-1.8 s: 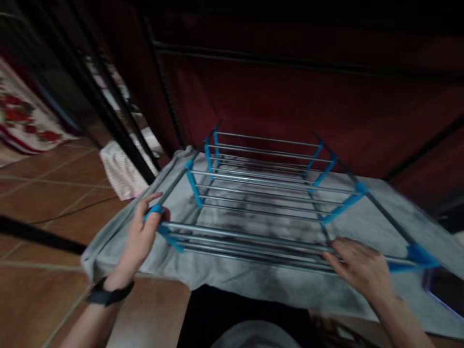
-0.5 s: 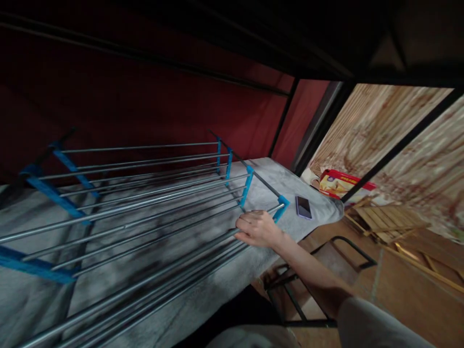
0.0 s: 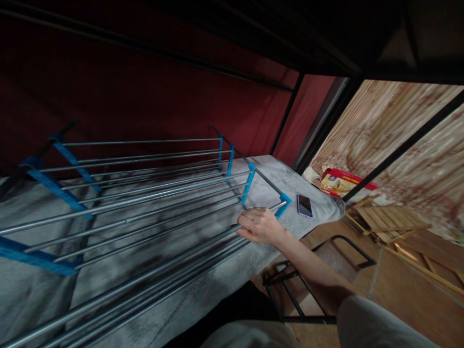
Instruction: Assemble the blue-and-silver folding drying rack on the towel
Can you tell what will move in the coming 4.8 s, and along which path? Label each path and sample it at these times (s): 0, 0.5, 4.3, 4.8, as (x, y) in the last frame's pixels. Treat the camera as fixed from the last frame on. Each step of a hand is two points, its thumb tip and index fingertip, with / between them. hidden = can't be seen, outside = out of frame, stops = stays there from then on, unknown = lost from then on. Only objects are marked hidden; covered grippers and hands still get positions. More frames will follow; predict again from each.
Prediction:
blue-and-silver drying rack: (156, 203) (172, 213) (167, 197) (167, 197)
right hand: (235, 230)/(243, 228) (241, 233)/(245, 230) (290, 197)/(282, 194) (290, 196)/(280, 193)

